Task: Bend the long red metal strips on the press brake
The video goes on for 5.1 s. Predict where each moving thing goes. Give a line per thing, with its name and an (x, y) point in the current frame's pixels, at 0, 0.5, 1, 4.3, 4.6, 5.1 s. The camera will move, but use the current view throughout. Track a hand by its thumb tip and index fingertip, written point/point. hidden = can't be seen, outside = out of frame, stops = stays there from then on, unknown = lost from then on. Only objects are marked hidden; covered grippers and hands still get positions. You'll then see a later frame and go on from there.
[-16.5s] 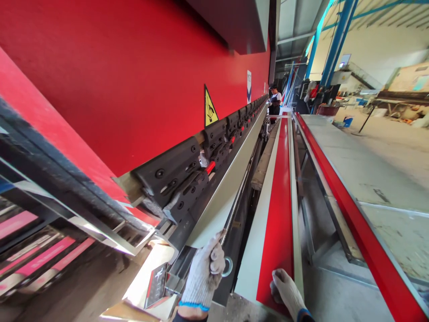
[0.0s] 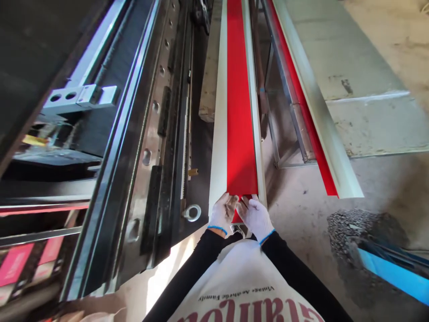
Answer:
long red strip with grey back: (239, 107) (242, 103) (241, 102) (64, 136) (11, 169) (14, 109)
left hand: (229, 195)/(230, 194) (230, 194)/(231, 193) (221, 172)/(222, 169) (107, 244)/(124, 227) (75, 268)/(118, 236) (122, 236)/(125, 235)
right hand: (250, 202)/(252, 194) (253, 200)/(251, 193) (253, 189)/(253, 178) (140, 185)/(155, 177) (233, 201)/(233, 195) (241, 209)/(240, 197)

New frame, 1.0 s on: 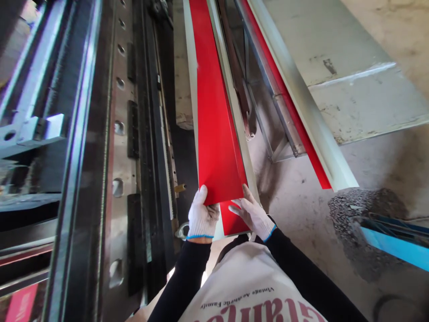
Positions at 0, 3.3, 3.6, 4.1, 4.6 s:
long red strip with grey back: (213, 107) outside outside outside outside
left hand: (206, 187)/(207, 184) (72, 314)/(94, 285) outside/(84, 303) (93, 296)/(91, 300) outside/(58, 321)
right hand: (243, 200)/(243, 185) (103, 234)/(127, 214) (227, 211)/(228, 203) (239, 214)/(236, 202) (238, 221)/(233, 205)

